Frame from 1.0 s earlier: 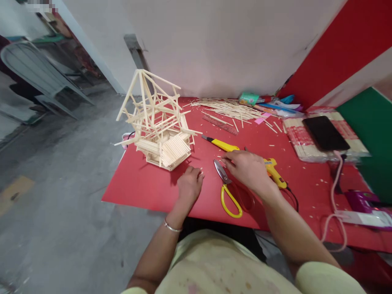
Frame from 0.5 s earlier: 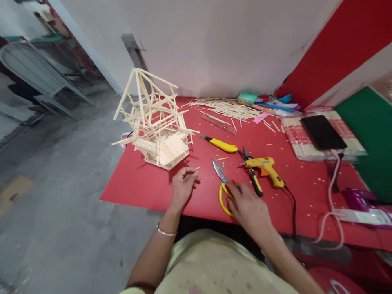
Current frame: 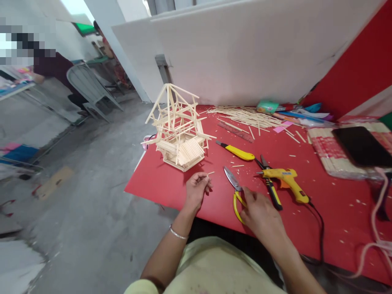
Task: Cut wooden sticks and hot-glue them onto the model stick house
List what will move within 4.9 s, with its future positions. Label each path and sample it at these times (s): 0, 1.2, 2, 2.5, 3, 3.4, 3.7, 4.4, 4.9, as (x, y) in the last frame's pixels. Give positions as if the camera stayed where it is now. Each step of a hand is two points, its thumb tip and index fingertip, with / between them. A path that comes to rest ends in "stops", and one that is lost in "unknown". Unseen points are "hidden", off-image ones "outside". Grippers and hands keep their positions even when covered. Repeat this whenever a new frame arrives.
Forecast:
scissors with yellow and red handles: (238, 189) (232, 182) (236, 189) (234, 196) (234, 196) (234, 195) (234, 195) (235, 196) (242, 186)
short wooden stick piece: (207, 175) (221, 185) (210, 181) (213, 180) (214, 181) (215, 180) (215, 181) (215, 181) (221, 179)
left hand: (209, 177)/(208, 176) (219, 184)/(220, 189) (213, 182)/(209, 183) (214, 180)/(212, 180) (220, 184)/(217, 184) (220, 183)/(218, 183) (219, 181)/(220, 181) (219, 182)/(216, 182) (221, 180)/(221, 183)
right hand: (249, 206)/(245, 189) (230, 185)/(227, 184) (250, 206)/(245, 188) (232, 207)/(237, 187) (229, 206)/(232, 187) (229, 207)/(231, 188) (228, 207)/(231, 189) (231, 202)/(233, 189) (237, 191)/(237, 180)

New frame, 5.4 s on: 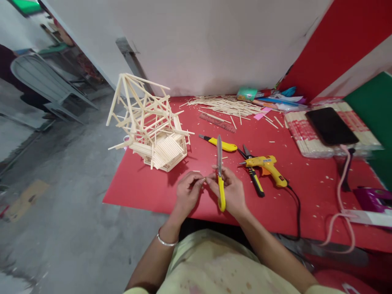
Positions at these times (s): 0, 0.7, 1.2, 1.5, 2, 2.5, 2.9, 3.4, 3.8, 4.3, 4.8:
scissors with yellow and red handles: (220, 173) (217, 179) (222, 183) (223, 184) (220, 187) (222, 185) (222, 185) (218, 188) stops
short wooden stick piece: (205, 179) (196, 178) (196, 176) (196, 175) (195, 173) (195, 180) (197, 178) (199, 176) (199, 177) (201, 179) (199, 181)
left hand: (204, 180)/(207, 183) (196, 179)/(197, 178) (189, 178)/(191, 177) (195, 176)/(197, 178) (196, 174)/(196, 171) (194, 180)/(196, 181) (190, 173)/(192, 176) (201, 176)/(198, 177) (206, 178)/(202, 179) (205, 179)/(203, 180) (203, 181)/(203, 182)
right hand: (207, 180)/(212, 169) (206, 185)/(211, 173) (217, 190)/(221, 179) (218, 192)/(222, 179) (213, 198)/(218, 182) (218, 193)/(221, 181) (220, 193)/(223, 180) (211, 200)/(217, 180) (211, 200)/(217, 182) (215, 200)/(217, 188) (214, 199)/(217, 186)

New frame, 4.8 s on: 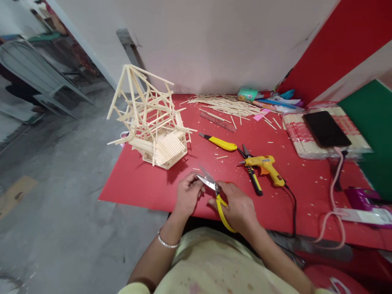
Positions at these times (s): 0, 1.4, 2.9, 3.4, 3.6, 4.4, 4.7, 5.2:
scissors with yellow and red handles: (217, 189) (215, 188) (216, 188) (216, 188) (216, 188) (216, 187) (216, 186) (219, 179)
short wooden stick piece: (200, 179) (199, 178) (199, 178) (200, 177) (201, 177) (197, 176) (199, 174) (196, 171)
left hand: (204, 179)/(204, 180) (200, 179)/(203, 179) (200, 178)/(204, 179) (203, 177)/(204, 177) (204, 177)/(204, 179) (198, 177)/(202, 178) (198, 175)/(202, 179) (196, 173)/(196, 173)
right hand: (214, 197)/(217, 184) (214, 194)/(218, 182) (214, 194)/(218, 183) (214, 193)/(218, 183) (214, 194)/(218, 186) (211, 194)/(217, 184) (213, 194)/(217, 184) (222, 187)/(225, 174)

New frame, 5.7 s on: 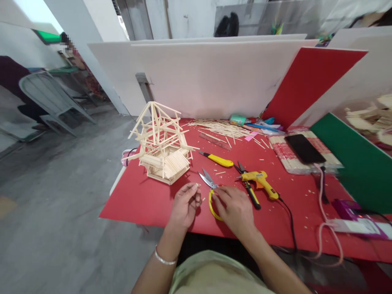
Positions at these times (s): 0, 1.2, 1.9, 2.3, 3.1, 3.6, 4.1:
yellow hot glue gun: (258, 178) (255, 168) (191, 156) (187, 155) stops
short wooden stick piece: (198, 185) (180, 190) (169, 187) (167, 185) stops
left hand: (198, 186)/(198, 187) (179, 193)/(178, 195) (167, 191)/(166, 188) (166, 190)/(164, 188) (165, 187)/(163, 187) stops
right hand: (216, 196)/(214, 191) (258, 183)/(262, 175) (195, 164)/(203, 153) (194, 164)/(198, 151) (192, 165)/(194, 152) stops

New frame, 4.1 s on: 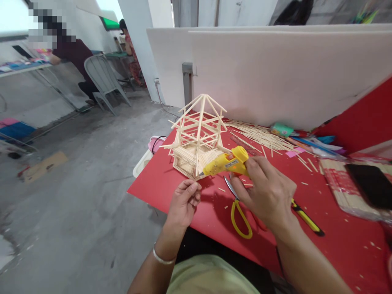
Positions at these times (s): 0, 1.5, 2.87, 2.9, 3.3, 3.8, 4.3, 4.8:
yellow hot glue gun: (230, 163) (235, 159) (233, 156) (233, 156) (235, 156) (239, 155) (237, 156) (234, 156)
short wooden stick piece: (198, 180) (198, 182) (196, 186) (197, 186) (198, 184) (201, 183) (199, 190) (198, 194)
right hand: (236, 173)/(242, 162) (240, 171)/(248, 159) (235, 168)/(245, 152) (234, 168)/(245, 152) (239, 167)/(247, 151) (241, 166)/(251, 151) (239, 169)/(249, 152) (238, 168)/(245, 154)

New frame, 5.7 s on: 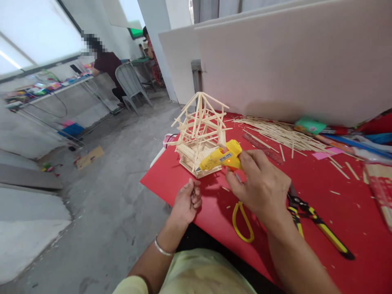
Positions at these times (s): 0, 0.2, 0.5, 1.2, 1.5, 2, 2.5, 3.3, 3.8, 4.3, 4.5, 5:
yellow hot glue gun: (225, 156) (224, 156) (223, 156) (223, 157) (223, 157) (222, 156) (221, 156) (220, 157) (246, 157) (329, 226) (329, 230) (329, 230)
short wooden stick piece: (194, 180) (196, 179) (195, 181) (198, 181) (197, 181) (197, 181) (196, 181) (196, 181) (192, 182) (210, 189) (208, 190) (200, 193)
left hand: (194, 178)/(199, 183) (195, 182)/(198, 180) (197, 181)/(194, 183) (199, 185)/(196, 183) (198, 184)/(195, 183) (197, 184)/(194, 183) (196, 184)/(193, 184) (196, 184)/(193, 184) (193, 183)/(191, 187) (210, 187)/(212, 195) (208, 188)/(210, 197) (197, 188)/(199, 196)
right hand: (234, 167)/(237, 152) (233, 168)/(237, 152) (233, 167)/(235, 152) (232, 166)/(235, 153) (233, 166)/(235, 154) (231, 166)/(234, 153) (230, 165)/(233, 154) (230, 167)/(231, 154) (241, 172)/(259, 156) (339, 241)/(344, 240) (279, 218)/(274, 210) (204, 197)/(200, 196)

